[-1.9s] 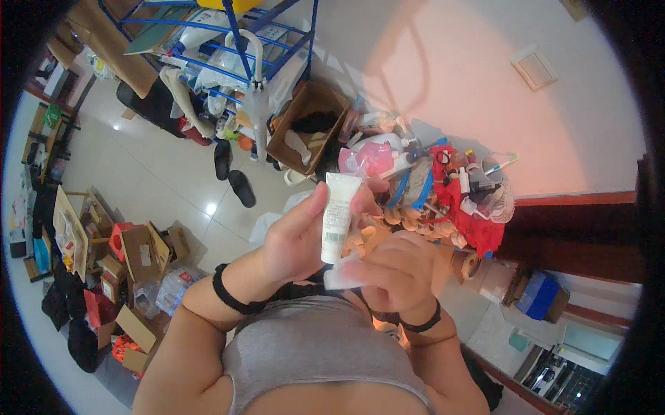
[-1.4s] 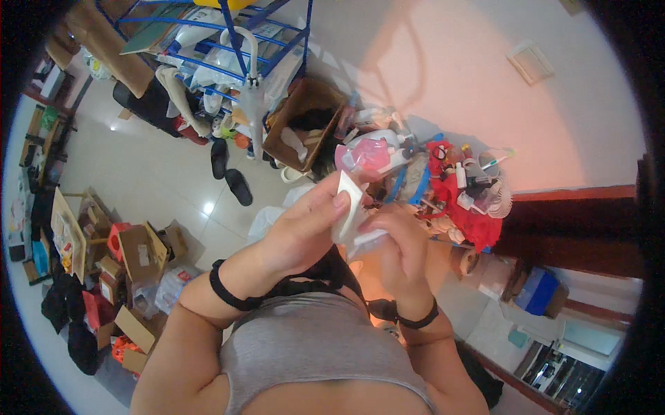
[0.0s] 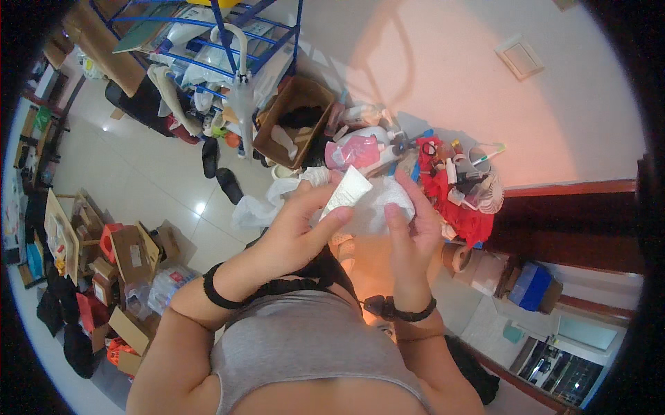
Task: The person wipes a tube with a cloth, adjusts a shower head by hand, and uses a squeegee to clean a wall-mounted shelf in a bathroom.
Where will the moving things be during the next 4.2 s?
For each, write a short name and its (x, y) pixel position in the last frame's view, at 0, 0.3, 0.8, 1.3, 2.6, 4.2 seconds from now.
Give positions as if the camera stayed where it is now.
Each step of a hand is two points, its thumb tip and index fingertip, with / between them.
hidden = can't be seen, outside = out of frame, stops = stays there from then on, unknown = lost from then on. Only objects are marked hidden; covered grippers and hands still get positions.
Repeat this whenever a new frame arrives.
white cosmetic tube: (346, 195) (347, 190) (329, 190) (324, 213) (410, 238) hidden
white wet wipe: (389, 204) (361, 197) (325, 223) (321, 201) (377, 248) (475, 198)
left hand: (346, 214)/(354, 194) (339, 205)/(340, 205) (307, 186)/(337, 198) (307, 194)/(322, 217) (368, 237)/(368, 238) (382, 217)/(379, 217)
right hand: (385, 208)/(395, 179) (350, 214)/(356, 194) (328, 227)/(320, 202) (333, 211)/(328, 188) (373, 235)/(378, 233) (469, 198)/(483, 189)

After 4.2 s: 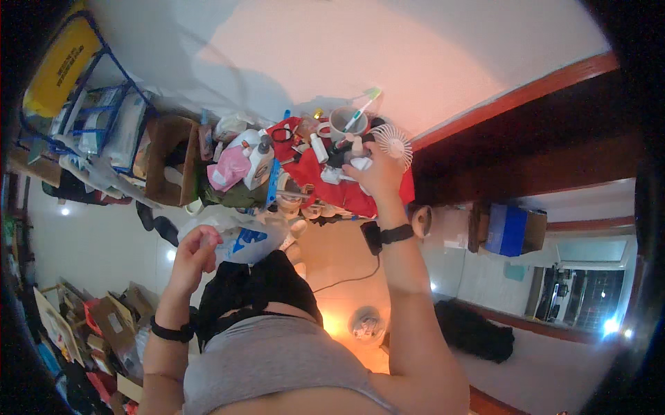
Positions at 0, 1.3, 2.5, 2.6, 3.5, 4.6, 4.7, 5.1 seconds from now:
white wet wipe: (359, 166) (156, 219) (155, 210) (161, 199) (162, 194) (166, 187) (179, 180) (159, 238)
clear plastic spray bottle: (359, 151) (164, 237) (146, 254) (143, 244) (149, 241) (163, 237) (165, 234) (151, 213)
left hand: (214, 239)/(215, 238) (178, 248)/(191, 234) (130, 256)/(186, 255) (129, 252)/(180, 246) (130, 220)/(176, 257) (160, 229)/(186, 217) (160, 228)/(188, 213) (146, 227)/(173, 211)
right hand: (349, 169)/(367, 150) (179, 226)/(161, 209) (165, 214)/(153, 210) (165, 216)/(158, 206) (170, 203)/(169, 202) (172, 191)/(176, 180) (172, 196)/(177, 183) (169, 260)/(143, 240)

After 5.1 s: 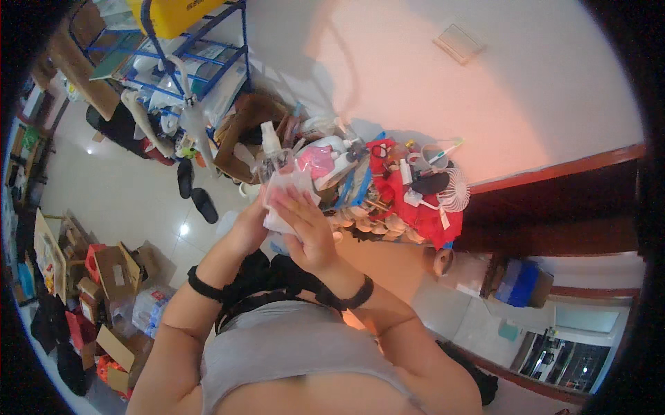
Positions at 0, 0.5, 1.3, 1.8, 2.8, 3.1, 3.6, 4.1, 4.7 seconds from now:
white wet wipe: (288, 202) (300, 193) (306, 207) (290, 212) (300, 193) (311, 174) (319, 188) (292, 201) (332, 208)
clear plastic spray bottle: (276, 176) (285, 186) (278, 188) (280, 180) (291, 200) (297, 190) (293, 230) (282, 174) (295, 174)
left hand: (262, 188)/(287, 183) (279, 204)/(289, 184) (289, 192)/(289, 165) (262, 178)/(290, 162) (289, 202)/(300, 201) (299, 209)/(296, 192) (303, 228)/(311, 228) (275, 167)/(301, 172) (299, 176)/(319, 173)
right hand: (285, 226)/(272, 198) (295, 211)/(297, 172) (302, 210)/(309, 179) (292, 227)/(285, 193) (309, 174)/(292, 168) (308, 182)/(301, 176) (314, 191)/(290, 191) (293, 226)/(296, 187) (321, 226)/(332, 192)

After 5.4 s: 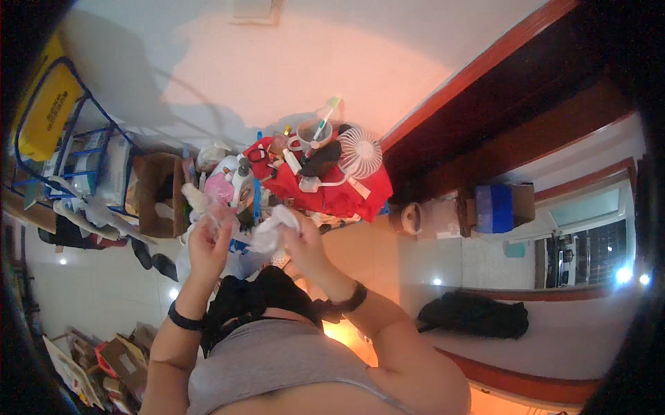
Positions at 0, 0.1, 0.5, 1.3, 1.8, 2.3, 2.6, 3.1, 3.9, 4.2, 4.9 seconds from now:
white wet wipe: (272, 230) (291, 230) (310, 241) (388, 216) (384, 217) (323, 182) (279, 164) (280, 158) (181, 231) (175, 249) (201, 232)
clear plastic spray bottle: (211, 215) (243, 224) (288, 246) (381, 193) (375, 188) stops
small white bottle: (292, 161) (292, 161) (292, 161) (292, 161) (292, 161) (292, 161) (289, 158) (284, 153) (176, 237) (164, 228) (208, 221)
left hand: (229, 227)/(226, 208) (245, 239)/(244, 224) (288, 259)/(281, 244) (250, 250)/(253, 243) (237, 251)/(236, 251) (218, 257)/(220, 255) (207, 264)/(210, 260) (189, 265)/(194, 261) (175, 247)/(182, 230) (164, 239)/(170, 224) (190, 263)/(179, 238)
right hand: (278, 229)/(274, 217) (284, 232)/(282, 215) (295, 256)/(301, 234) (385, 191)/(385, 199) (390, 183)/(388, 189) (319, 182)/(326, 179) (288, 158)/(290, 159) (288, 161)/(294, 149) (187, 223)/(172, 207) (189, 251)/(166, 229) (197, 233)/(200, 228)

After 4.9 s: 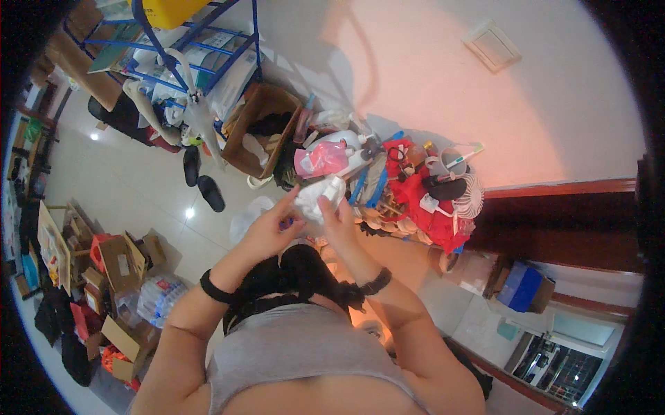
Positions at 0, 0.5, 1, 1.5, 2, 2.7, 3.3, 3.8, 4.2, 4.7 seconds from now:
white wet wipe: (320, 199) (329, 243) (319, 236) (292, 214) (272, 237) (297, 229) (323, 242) (348, 245) (353, 243) (372, 229)
small white bottle: (330, 191) (337, 228) (323, 222) (294, 186) (297, 214) (322, 206) (353, 213) (373, 213) (379, 225) (396, 220)
left hand: (295, 224)/(293, 194) (265, 229)/(268, 225) (283, 197)/(287, 196) (291, 184)/(303, 185) (294, 198)/(306, 213) (309, 194)/(320, 201) (356, 216)/(355, 216) (360, 194)/(368, 198) (380, 205)/(372, 209) (380, 199)/(388, 204)
right hand: (320, 200)/(318, 193) (335, 226)/(331, 224) (330, 212)/(324, 213) (304, 201)/(311, 175) (299, 229)/(304, 205) (307, 228)/(329, 182) (345, 225)/(362, 200) (368, 225)/(379, 204) (377, 232)/(386, 212) (391, 228)/(400, 208)

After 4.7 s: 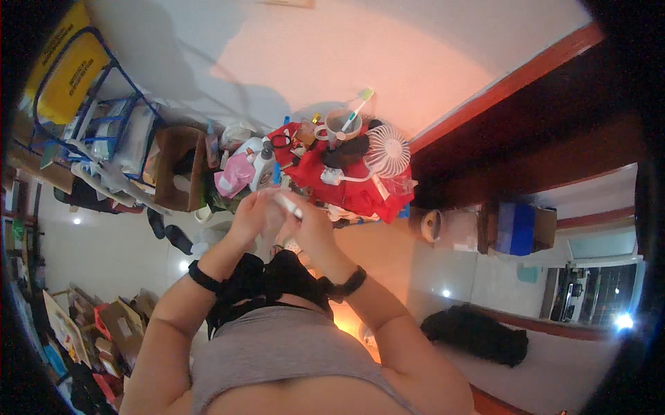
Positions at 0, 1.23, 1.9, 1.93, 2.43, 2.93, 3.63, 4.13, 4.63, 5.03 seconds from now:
white wet wipe: (270, 223) (211, 234) (184, 249) (184, 250) (188, 244) (187, 250) (138, 255) (59, 296) hidden hidden
small white bottle: (290, 205) (294, 133) hidden hidden hidden hidden hidden hidden hidden hidden
small dark hair clip: hidden hidden hidden hidden hidden (311, 147) (127, 206) (46, 283) (38, 268) (24, 248)
left hand: (265, 190)/(281, 193) (193, 215)/(208, 208) (168, 235)/(180, 233) (167, 235)/(180, 234) (174, 230)/(185, 229) (175, 236)/(187, 235) (134, 233)/(136, 224) (56, 288)/(57, 284) (39, 271)/(41, 269) (25, 251)/(27, 250)
right hand: (286, 216)/(287, 193) (288, 144)/(290, 133) (306, 133)/(309, 127) (305, 137)/(308, 131) (300, 168)/(300, 163) (312, 151)/(316, 147) (118, 196)/(111, 189) (38, 284)/(37, 282) (35, 265)/(35, 262) (21, 245)/(20, 245)

